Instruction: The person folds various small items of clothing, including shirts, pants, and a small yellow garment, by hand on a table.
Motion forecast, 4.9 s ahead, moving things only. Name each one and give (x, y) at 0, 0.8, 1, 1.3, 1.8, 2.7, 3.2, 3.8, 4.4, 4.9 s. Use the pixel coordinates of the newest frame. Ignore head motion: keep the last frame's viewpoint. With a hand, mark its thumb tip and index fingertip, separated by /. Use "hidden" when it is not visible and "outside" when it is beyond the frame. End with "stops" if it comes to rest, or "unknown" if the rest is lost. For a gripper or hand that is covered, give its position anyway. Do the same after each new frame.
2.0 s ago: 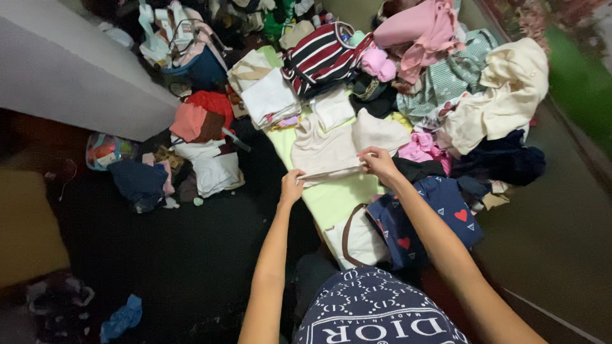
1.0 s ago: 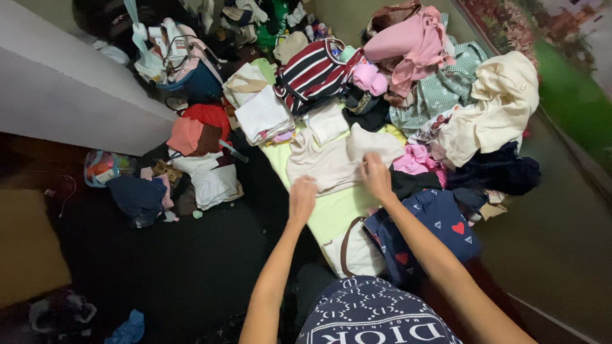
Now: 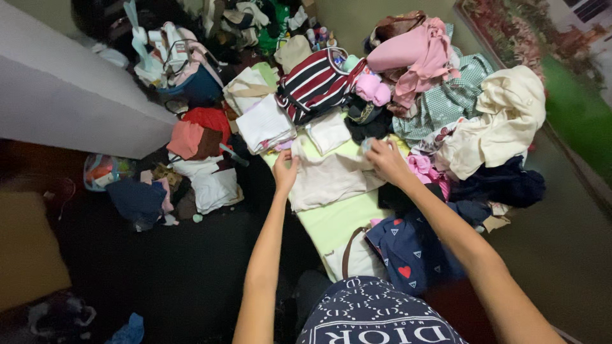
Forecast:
cream top with teddy bear print: (332, 178) (345, 185) (348, 183) (348, 183) (348, 183) (331, 190) (345, 182) (348, 178) (313, 194) (315, 194)
small grey-blue rolled garment: (367, 146) (374, 143) (375, 137) (383, 80) stops
left hand: (297, 157)/(293, 154) (305, 186)/(309, 178) (319, 164)/(324, 154) (340, 139)/(345, 129) (299, 172)/(299, 160) (305, 200)/(302, 193) (318, 185)/(317, 178) (356, 188)/(354, 175) (301, 186)/(303, 182) (298, 207)/(283, 198)
right hand: (369, 168)/(367, 157) (366, 151)/(383, 142) (366, 142)/(380, 135) (378, 90)/(394, 70) (370, 124)/(379, 99) (336, 178)/(350, 179) (361, 170)/(373, 171) (390, 158)/(400, 155) (332, 194)/(331, 179) (327, 197)/(344, 177)

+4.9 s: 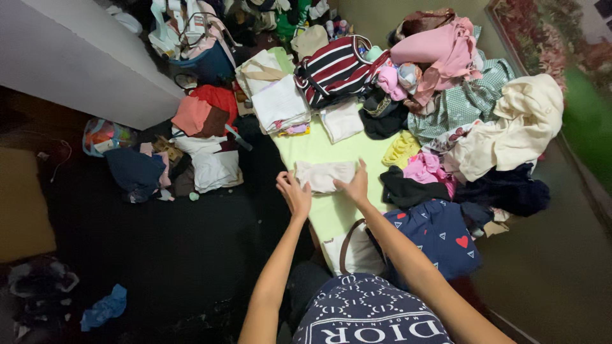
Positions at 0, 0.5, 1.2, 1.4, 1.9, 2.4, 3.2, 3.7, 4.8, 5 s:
cream top with teddy bear print: (325, 176) (337, 157) (343, 121) (344, 78) (350, 60) stops
small yellow underwear: (401, 149) (401, 149) (401, 149) (401, 149) (401, 149) (401, 149) (431, 140) (368, 176) (338, 182) (339, 180)
left hand: (307, 186)/(294, 174) (334, 169)/(333, 160) (316, 128)/(319, 120) (319, 88)/(318, 80) (337, 81)/(331, 60) (381, 126)/(385, 104) (422, 152)/(420, 143) (345, 167)/(356, 157) (319, 214)/(317, 207) (316, 212)/(317, 203)
right hand: (336, 180)/(356, 164) (325, 189)/(334, 159) (362, 113)/(359, 104) (366, 74)/(362, 64) (341, 79)/(348, 57) (402, 138)/(403, 126) (464, 187)/(463, 176) (376, 174)/(376, 169) (365, 200)/(365, 199) (366, 199)/(364, 197)

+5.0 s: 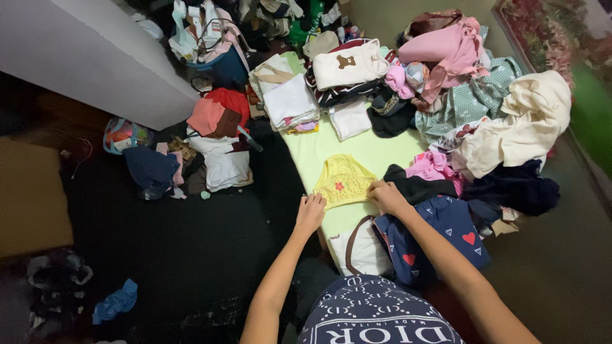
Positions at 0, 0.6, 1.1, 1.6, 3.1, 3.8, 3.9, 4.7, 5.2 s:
small yellow underwear: (344, 182) (341, 175) (343, 171) (346, 164) (363, 158) (374, 168) (374, 170) (378, 175) (382, 171)
left hand: (321, 213)/(322, 204) (318, 181)/(312, 178) (333, 192)/(333, 177) (333, 181)/(333, 173) (365, 164)/(357, 158) (372, 170)/(370, 161) (373, 172)/(374, 165) (376, 177)/(365, 161) (375, 170)/(364, 154)
right hand: (370, 201)/(369, 199) (363, 168)/(366, 163) (348, 193)/(345, 176) (346, 174)/(346, 168) (371, 170)/(373, 157) (382, 166)/(374, 160) (385, 165)/(375, 162) (391, 173)/(383, 168) (385, 170)/(383, 161)

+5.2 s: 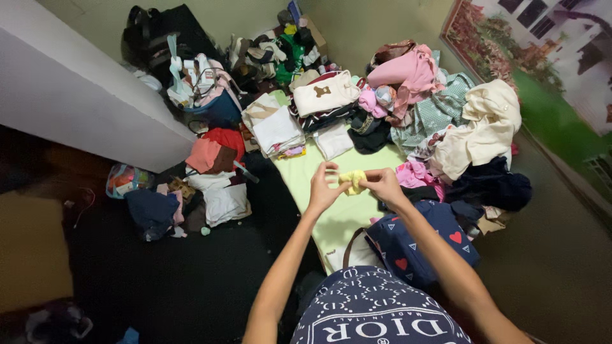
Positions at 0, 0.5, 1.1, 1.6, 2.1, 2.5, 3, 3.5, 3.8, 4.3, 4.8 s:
small yellow underwear: (353, 182) (360, 170) (356, 176) (356, 180) (369, 181) (362, 182) (359, 160) (345, 135) stops
left hand: (348, 183)/(337, 170) (357, 170)/(355, 168) (341, 169)/(348, 170) (350, 165)/(355, 171) (362, 171)/(360, 177) (364, 162)/(358, 172) (342, 149)/(343, 149) (323, 160)/(325, 160) (328, 158)/(330, 158) (388, 151)/(390, 147) (400, 150)/(402, 145)
right hand: (359, 183)/(356, 176) (358, 172)/(365, 165) (368, 170)/(363, 168) (364, 190)/(352, 180) (369, 176)/(367, 174) (367, 157)/(360, 169) (361, 155)/(362, 152) (345, 132)/(351, 127) (343, 129)/(350, 126) (433, 141)/(434, 143) (501, 108)/(514, 107)

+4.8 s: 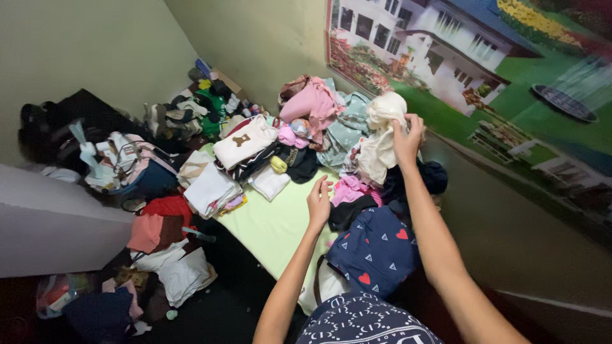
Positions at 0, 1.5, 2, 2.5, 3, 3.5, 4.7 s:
plain cream camisole: (387, 117) (288, 249) (294, 249) (290, 251) (284, 233) (255, 205) (278, 234)
left hand: (325, 182)/(327, 176) (262, 274)/(257, 267) (276, 278)/(270, 271) (286, 277)/(274, 264) (237, 239)/(236, 237) (207, 218)/(207, 205) (269, 284)/(273, 273)
right hand: (394, 121)/(404, 118) (313, 234)/(313, 226) (327, 250)/(323, 239) (325, 243)/(320, 234) (305, 204)/(304, 202) (270, 165)/(270, 163) (325, 230)/(323, 228)

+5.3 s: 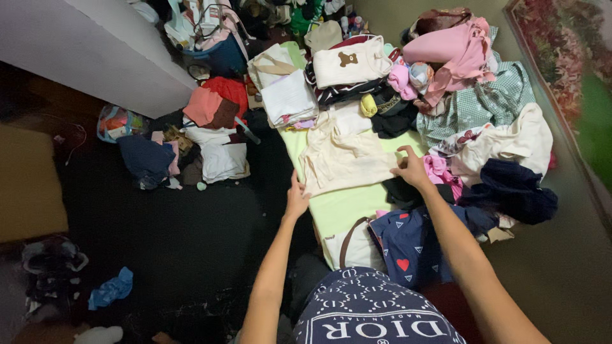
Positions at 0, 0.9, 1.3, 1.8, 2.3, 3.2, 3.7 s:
plain cream camisole: (346, 157) (348, 155) (346, 153) (349, 155) (348, 155) (354, 169) (347, 165)
left hand: (310, 194)/(295, 168) (317, 181)/(307, 161) (315, 180)/(318, 177) (327, 141)/(317, 127) (324, 123)/(322, 120) (315, 184)/(318, 169) (329, 176)/(324, 167)
right hand: (390, 171)/(397, 150) (345, 168)/(348, 164) (367, 173)/(371, 163) (374, 138)/(372, 127) (385, 131)/(385, 128) (331, 168)/(343, 158) (373, 153)/(378, 150)

